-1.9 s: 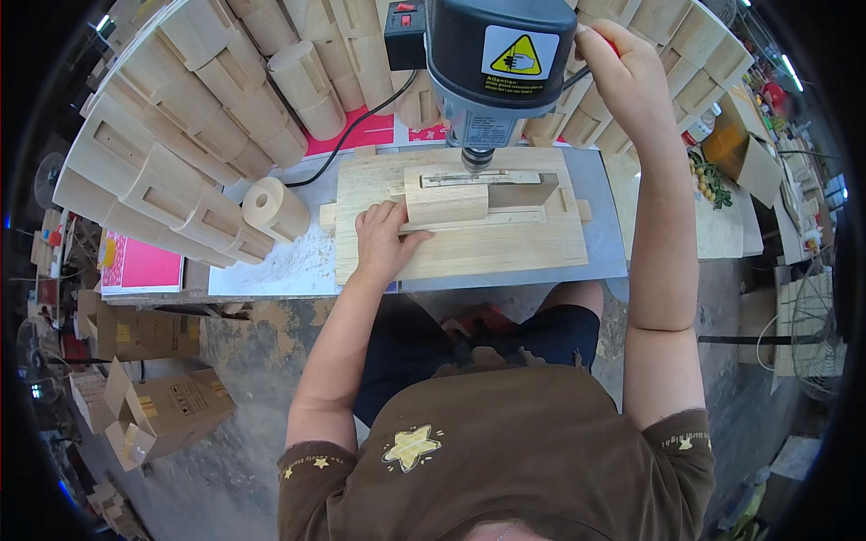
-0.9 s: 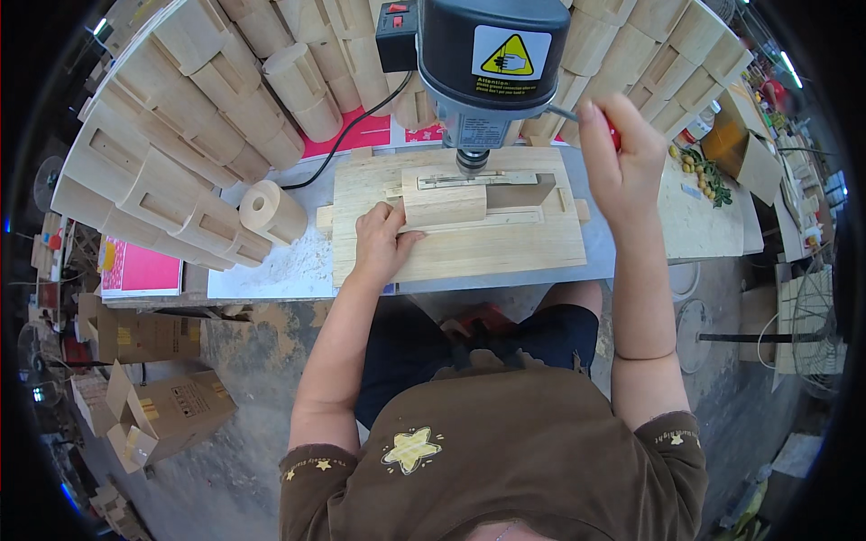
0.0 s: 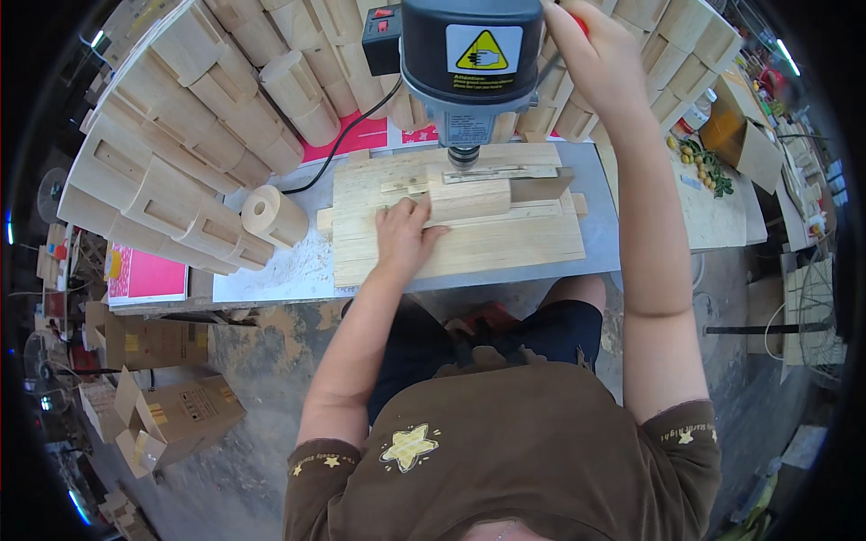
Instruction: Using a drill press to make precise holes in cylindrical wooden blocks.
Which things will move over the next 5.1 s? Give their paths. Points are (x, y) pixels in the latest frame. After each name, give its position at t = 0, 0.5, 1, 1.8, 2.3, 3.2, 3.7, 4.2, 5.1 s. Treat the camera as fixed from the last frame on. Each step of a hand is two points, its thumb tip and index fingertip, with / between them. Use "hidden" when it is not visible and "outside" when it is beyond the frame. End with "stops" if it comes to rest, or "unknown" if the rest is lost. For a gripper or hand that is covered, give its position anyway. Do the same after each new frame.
cylindrical wooden block: (468, 191) (470, 191) (470, 191) (469, 193) (463, 241) (416, 266) (469, 230) (450, 190) (444, 192)
wooden drilling jig: (532, 193) (533, 194) (517, 196) (525, 195) (525, 258) (508, 267) (523, 238) (503, 193) (509, 197)
drill press feed lever with red knob: (578, 28) (592, 141) (540, 192) (559, 15) (559, 15) (559, 15) (559, 15) (559, 15) (575, 27)
left hand: (438, 229)/(429, 203) (445, 229)/(432, 197) (446, 228)/(433, 199) (458, 229)/(444, 202) (425, 272)/(419, 255) (383, 248)/(383, 267) (451, 263)/(435, 238) (430, 234)/(412, 195) (426, 234)/(409, 198)
right hand: (554, 19)/(560, 30) (563, 121)/(564, 121) (524, 185)/(529, 172) (532, 193)/(531, 169) (552, 247)/(542, 224) (548, 261)/(546, 241) (533, 232)/(533, 210) (509, 187)/(510, 166) (552, 11)/(556, 18)

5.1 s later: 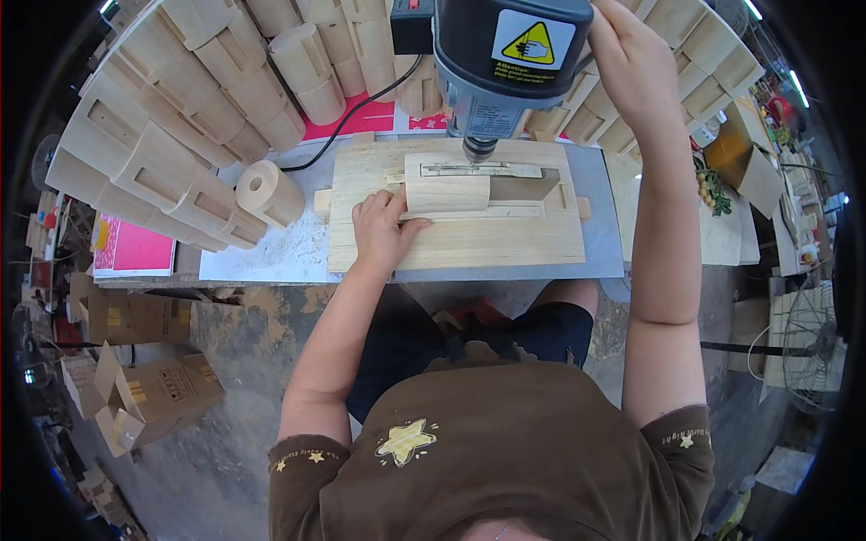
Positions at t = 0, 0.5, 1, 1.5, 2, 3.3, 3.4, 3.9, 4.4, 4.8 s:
cylindrical wooden block: (447, 183) (444, 184) (449, 184) (475, 182) (477, 181) (374, 216) (329, 216) (218, 147) (237, 165) (234, 164)
wooden drilling jig: (513, 193) (510, 194) (514, 193) (538, 192) (523, 193) (511, 242) (511, 255) (508, 257) stops
drill press feed lever with red knob: (605, 31) (572, 186) (617, 97) (624, 95) (556, 193) (593, 17) stops
left hand: (424, 224)/(410, 185) (422, 225)/(409, 187) (429, 224)/(417, 186) (452, 219)/(439, 184) (453, 222)/(438, 182) (349, 240)/(332, 216) (311, 234)/(293, 211) (224, 156)/(203, 137) (243, 173)/(221, 148) (329, 71)/(287, 64)
right hand: (585, 12)/(586, 20) (557, 177)/(556, 162) (591, 74)/(593, 76) (599, 71)/(600, 74) (539, 182)/(539, 166) (559, 242)/(557, 222) (560, 250)/(558, 232) (557, 255)/(557, 237) (553, 259)/(552, 240) (555, 262)/(555, 243)

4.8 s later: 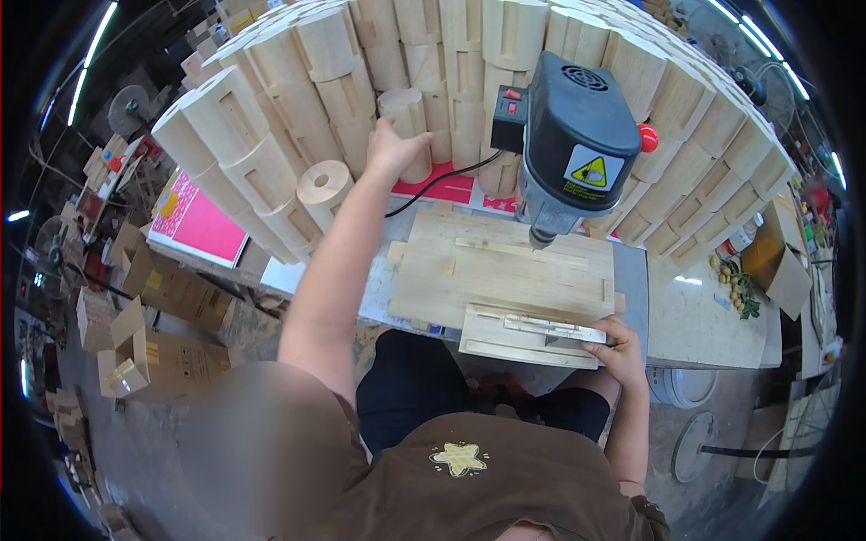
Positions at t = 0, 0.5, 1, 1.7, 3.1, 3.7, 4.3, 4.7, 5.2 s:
cylindrical wooden block: (403, 119) (404, 116) (403, 116) (445, 242) (518, 303) (509, 262) stops
wooden drilling jig: (544, 342) (544, 344) (544, 343) (549, 335) (562, 321) (558, 279) stops
drill press feed lever with red knob: (647, 138) (647, 138) (647, 138) (647, 138) (647, 138) (647, 138) (651, 139) (623, 275) (601, 289)
left hand: (428, 140)/(392, 121) (420, 127)/(380, 131) (413, 125)/(378, 124) (431, 221)/(429, 197) (482, 309)/(478, 294) (481, 294)/(476, 261) (481, 294)/(479, 268) stops
right hand: (586, 347)/(589, 331) (582, 353)/(586, 335) (581, 352)/(585, 335) (584, 341)/(590, 327) (578, 319)/(585, 302) (567, 274)/(574, 257) (647, 117)/(636, 130) (613, 258)/(613, 257) (592, 270)/(595, 259)

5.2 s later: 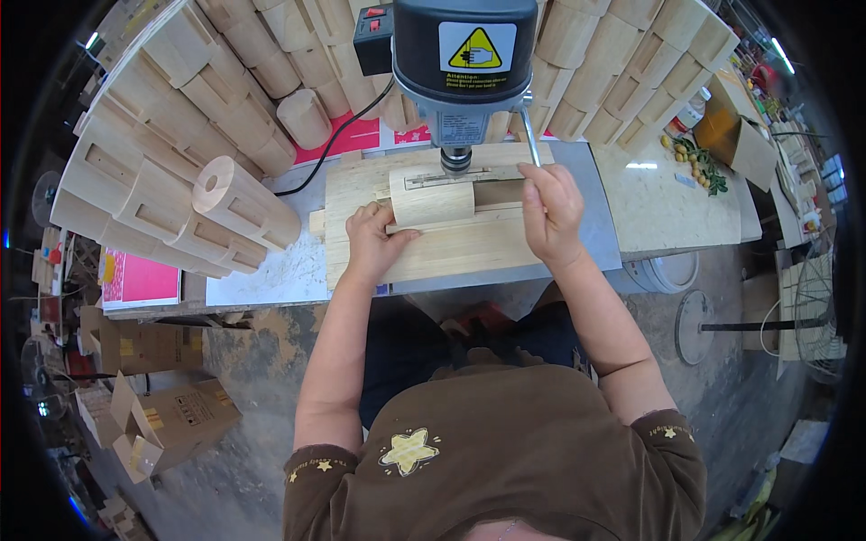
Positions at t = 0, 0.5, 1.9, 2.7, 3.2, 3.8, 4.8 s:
cylindrical wooden block: (433, 196) (466, 191) (456, 193) (334, 254) (388, 248) (441, 245) (434, 193)
wooden drilling jig: (499, 196) (529, 194) (519, 192) (514, 235) (493, 246) (501, 248) (495, 197)
drill press feed lever with red knob: (544, 195) (563, 9) (541, 17) (549, 14) stops
left hand: (415, 236)/(403, 212) (445, 229)/(433, 210) (445, 223)/(433, 203) (321, 263)/(317, 251) (356, 227)/(357, 255) (398, 221)/(407, 244) (420, 233)/(401, 204)
right hand: (528, 176)/(528, 163) outside/(550, 14) (528, 37)/(518, 37) (558, 226)/(554, 212) (548, 234)/(545, 215) (523, 241)/(518, 221) (511, 175)/(515, 138)

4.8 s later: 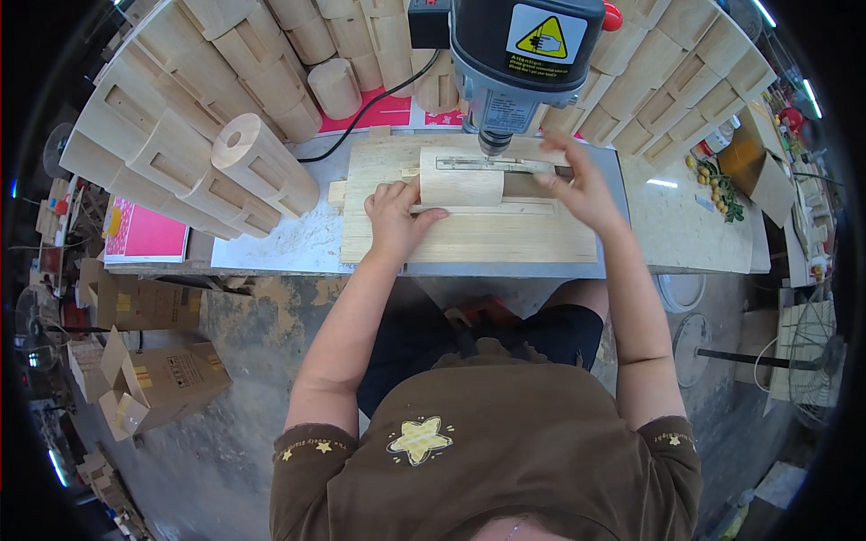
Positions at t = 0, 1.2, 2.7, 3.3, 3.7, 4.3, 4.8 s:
cylindrical wooden block: (461, 177) (464, 178) (494, 179) (490, 178) (477, 197) (382, 222) (410, 237)
wooden drilling jig: (524, 189) (528, 190) (542, 190) (553, 190) (539, 215) (524, 243) (527, 253)
drill press feed lever with red knob: (610, 18) (573, 186) (568, 189) (615, 17) stops
left hand: (442, 215)/(428, 184) (443, 216)/(428, 177) (470, 216)/(454, 181) (470, 214)/(457, 183) (452, 226)/(440, 208) (339, 206)/(347, 221) (376, 213)/(372, 232)
right hand: (543, 169)/(552, 134) (558, 173)/(555, 154) (555, 182)/(556, 166) (601, 20)/(580, 27) (561, 206)/(562, 187) (580, 240)/(581, 222) (580, 249)/(581, 227)

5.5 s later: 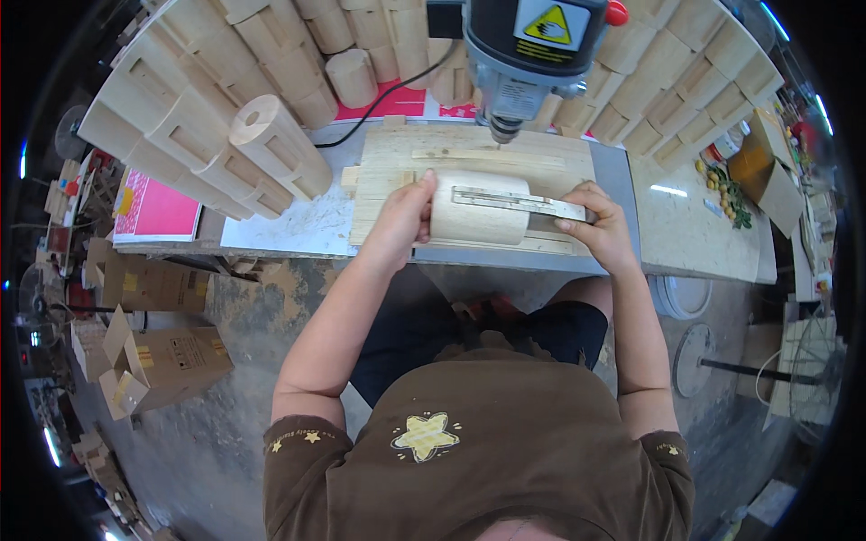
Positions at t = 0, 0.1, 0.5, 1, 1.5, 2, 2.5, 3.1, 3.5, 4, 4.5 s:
cylindrical wooden block: (479, 208) (487, 201) (499, 171) (476, 170) (472, 170) (471, 171) (474, 170) (503, 170) stops
wooden drilling jig: (540, 227) (544, 224) (551, 187) (530, 182) (536, 183) (536, 185) (535, 184) (564, 186) (565, 187) (551, 185) (564, 186)
drill press feed lever with red knob: (616, 14) (616, 14) (616, 14) (616, 14) (619, 17) (627, 112) (574, 175) (625, 21) (617, 139) (578, 178) (619, 4)
left hand: (431, 171)/(443, 205) (450, 179)/(457, 198) (471, 212)/(458, 163) (452, 208)/(439, 171) (450, 206)/(438, 177) (447, 204)/(437, 182) (451, 208)/(438, 169) (479, 207)/(467, 167) stops
right hand: (557, 225)/(560, 205) (561, 219)/(564, 200) (564, 182)/(573, 161) (538, 179)/(548, 151) (629, 25)/(621, 19) (613, 102)/(614, 96) (558, 170)/(562, 157) outside/(609, 7) (612, 129)/(607, 133) (567, 173)/(567, 162) outside/(597, 4)

